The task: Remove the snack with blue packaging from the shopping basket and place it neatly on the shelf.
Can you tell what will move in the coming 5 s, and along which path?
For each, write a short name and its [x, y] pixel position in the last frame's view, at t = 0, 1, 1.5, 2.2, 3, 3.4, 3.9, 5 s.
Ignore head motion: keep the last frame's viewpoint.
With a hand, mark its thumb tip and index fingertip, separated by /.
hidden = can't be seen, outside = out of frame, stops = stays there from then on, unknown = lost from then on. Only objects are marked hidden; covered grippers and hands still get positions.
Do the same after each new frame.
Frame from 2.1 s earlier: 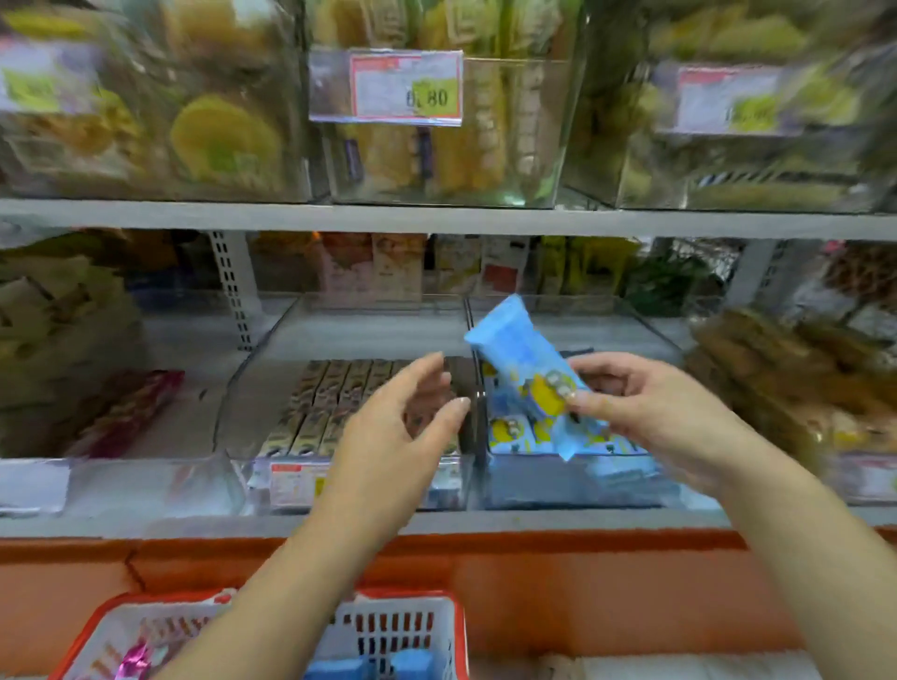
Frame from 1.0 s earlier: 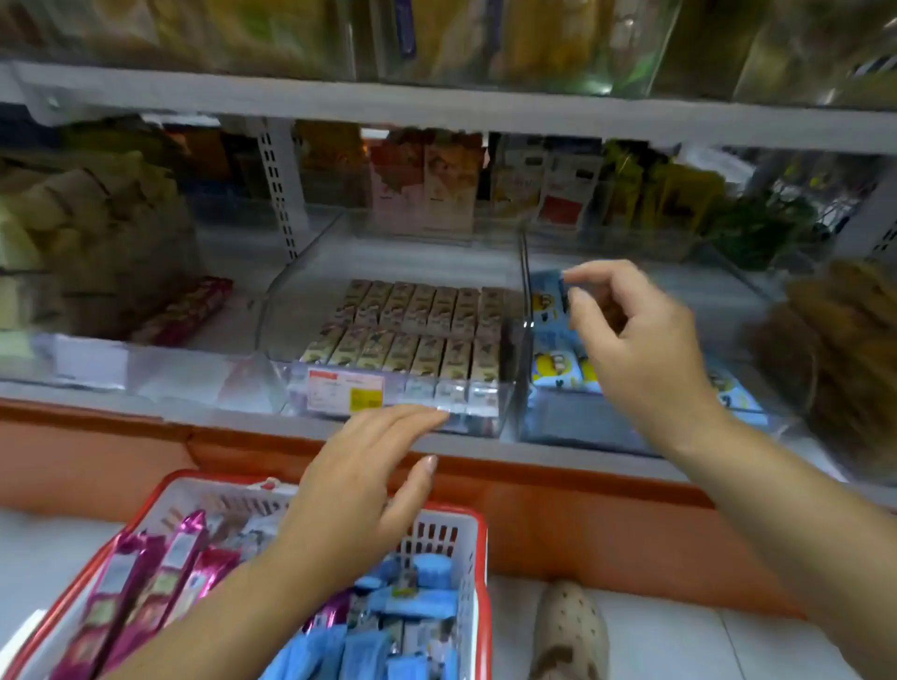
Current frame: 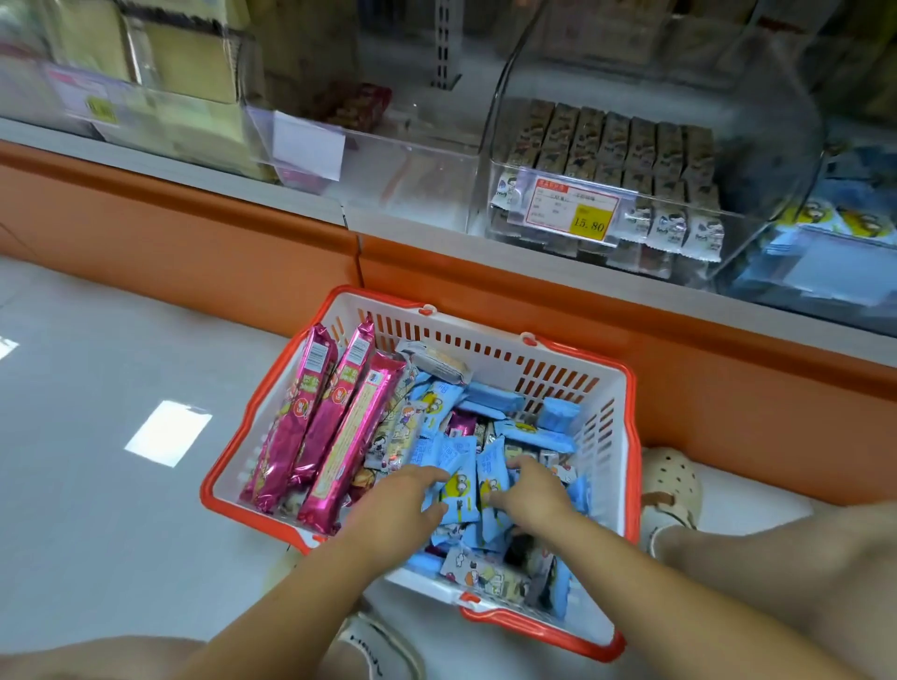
blue Minion snack packet: [492, 491] outside [891, 144] [881, 151] stops
blue Minion snack packet: hidden hidden hidden hidden [459, 483] [521, 449] [680, 365] outside
left hand: [448, 495]/[451, 460] [870, 153]/outside [867, 140]/[891, 67] [560, 367]/[575, 347] [419, 478]/[423, 443] [496, 427]/[476, 377] [692, 327]/[683, 269] [866, 130]/[857, 63]
right hand: [484, 493]/[508, 462] outside outside/[895, 157] [660, 313]/[650, 298] [463, 496]/[481, 500] [551, 468]/[545, 457] [749, 402]/[750, 355] outside

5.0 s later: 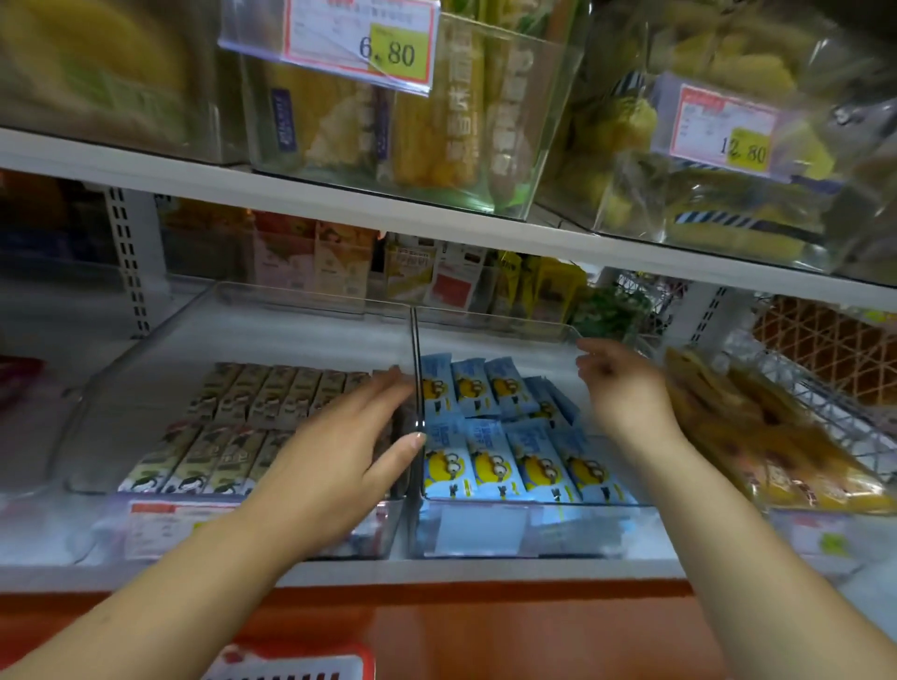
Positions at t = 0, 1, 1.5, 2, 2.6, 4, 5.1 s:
blue Minion snack packet: [559, 402] [542, 401] [554, 395] [540, 388] stops
blue Minion snack packet: hidden hidden hidden hidden hidden outside [451, 453]
left hand: [424, 431]/[421, 365] [427, 432]/[426, 363] [418, 437]/[423, 368] [422, 436]/[425, 370] [424, 425]/[424, 362] outside [437, 464]/[431, 381]
right hand: [592, 353]/[579, 338] [574, 398]/[573, 406] [587, 392]/[584, 368] [555, 382]/[555, 359] [554, 372]/[542, 352] outside [450, 446]/[472, 425]

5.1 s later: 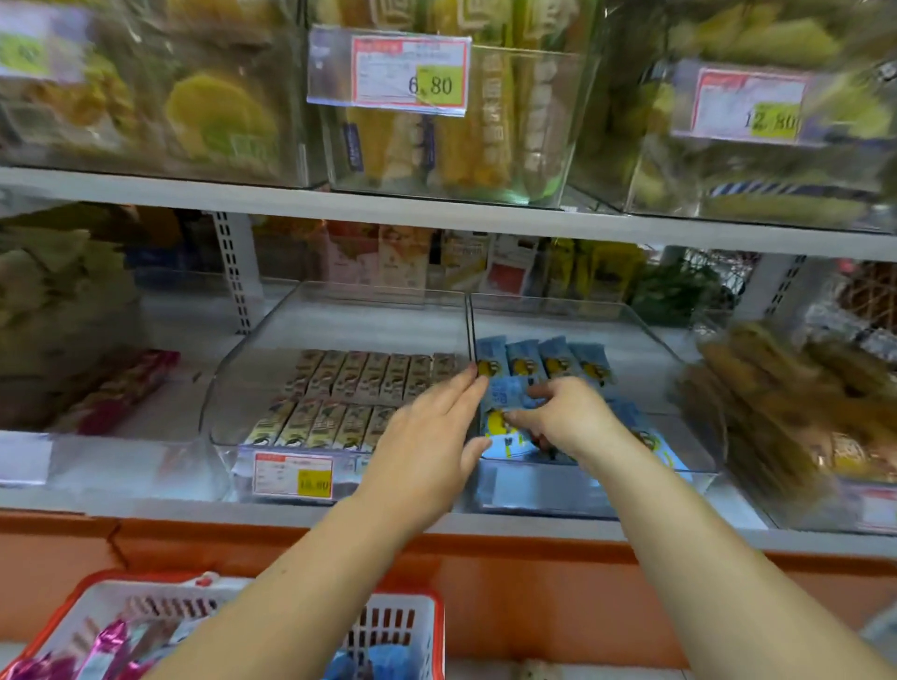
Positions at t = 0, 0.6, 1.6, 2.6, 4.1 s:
blue Minion snack packet: hidden outside outside [545, 422] hidden
left hand: [490, 426]/[483, 356] outside outside [496, 418]/[488, 354] outside
right hand: [503, 414]/[525, 397] [356, 656]/[345, 649] outside [552, 424]/[566, 410] outside

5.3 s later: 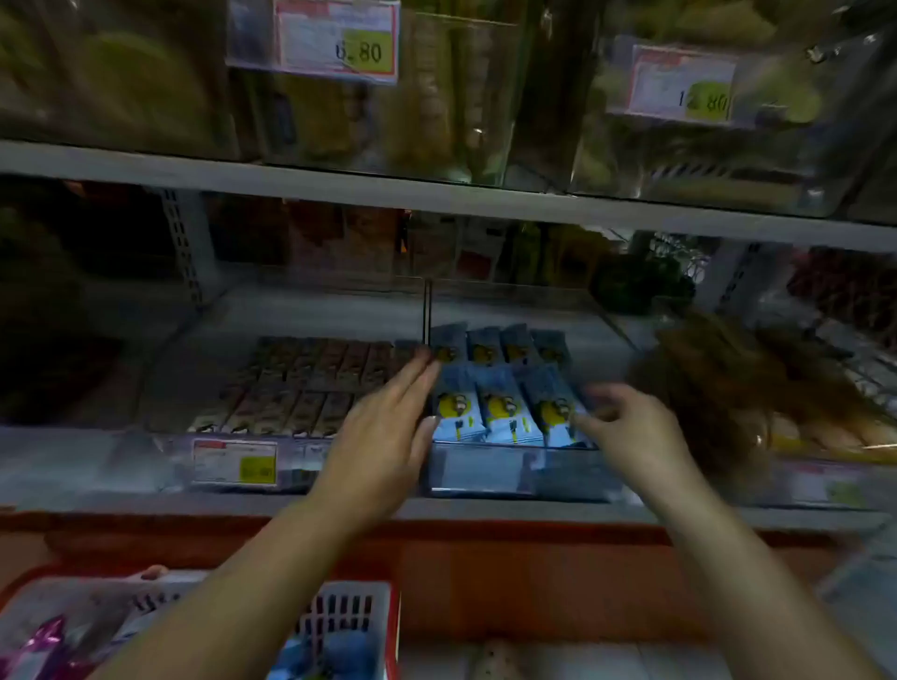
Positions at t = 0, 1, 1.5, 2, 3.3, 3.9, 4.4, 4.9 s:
blue Minion snack packet: hidden outside outside [318, 665] [570, 424] stops
blue Minion snack packet: outside outside outside outside outside outside outside [343, 589]
left hand: [436, 413]/[435, 353] outside outside outside/[330, 651] [350, 538]/[367, 490] outside outside [346, 591]/[353, 554]
right hand: [574, 415]/[583, 390] outside outside outside/[343, 634] [506, 497]/[495, 471] outside outside [370, 599]/[374, 540]

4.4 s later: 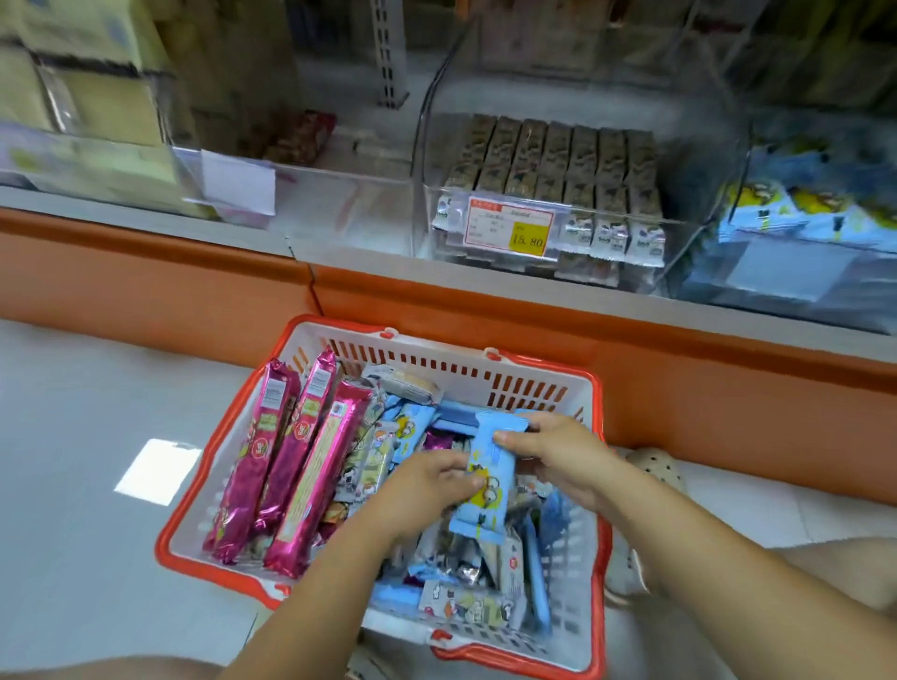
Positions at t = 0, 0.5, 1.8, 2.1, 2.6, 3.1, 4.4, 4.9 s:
blue Minion snack packet: [488, 477] [670, 344] [790, 79] stops
blue Minion snack packet: [408, 428] [408, 428] [408, 428] [408, 428] [403, 420] [438, 417] [809, 104] [804, 112]
left hand: [484, 479]/[475, 459] [643, 353]/[648, 323] [563, 333]/[572, 297] [397, 492]/[400, 460] [371, 499]/[374, 462] [406, 439]/[398, 420] [799, 140]/[808, 64] [595, 231]/[610, 189]
right hand: [493, 438]/[489, 436] [667, 365]/[678, 312] [730, 197]/[727, 181] [495, 462]/[490, 449] [401, 440]/[404, 448] [454, 445]/[455, 453] [820, 119]/[818, 137] [834, 90]/[829, 52]

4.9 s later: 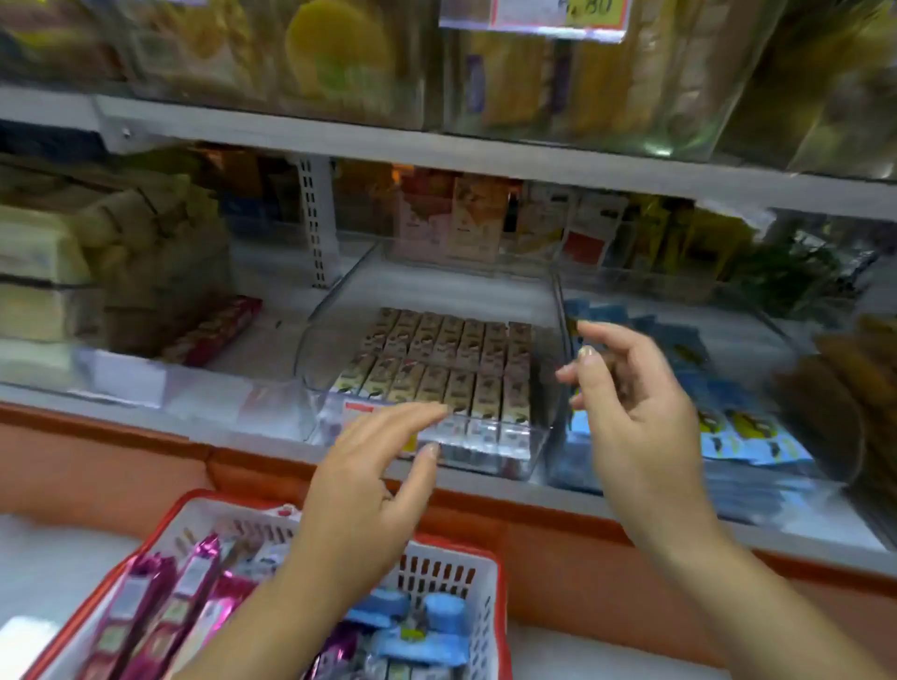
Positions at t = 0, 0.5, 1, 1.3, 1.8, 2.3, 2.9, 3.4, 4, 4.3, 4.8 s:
blue Minion snack packet: [258, 655] [258, 655] [267, 654] [281, 661] [375, 644] [705, 342] [655, 340] [650, 377] stops
blue Minion snack packet: [419, 645] [419, 645] [419, 645] [419, 645] [419, 645] [419, 645] [419, 645] [419, 645] [393, 653] [387, 665] outside
left hand: [419, 462]/[433, 422] outside/[211, 659] outside/[222, 653] [230, 676]/[231, 634] [373, 646]/[387, 631] [580, 399]/[567, 331] [576, 385]/[575, 329] [407, 528]/[422, 488] outside/[268, 676] outside/[274, 671] outside/[321, 664]
right hand: [562, 373]/[553, 347] [323, 650]/[319, 660] [279, 635]/[301, 653] [298, 641]/[301, 647] [397, 616]/[393, 586] [696, 372]/[708, 338] [666, 342]/[666, 347] [571, 431]/[558, 415] [396, 671]/[397, 624] [407, 672]/[394, 634] outside/[320, 662]

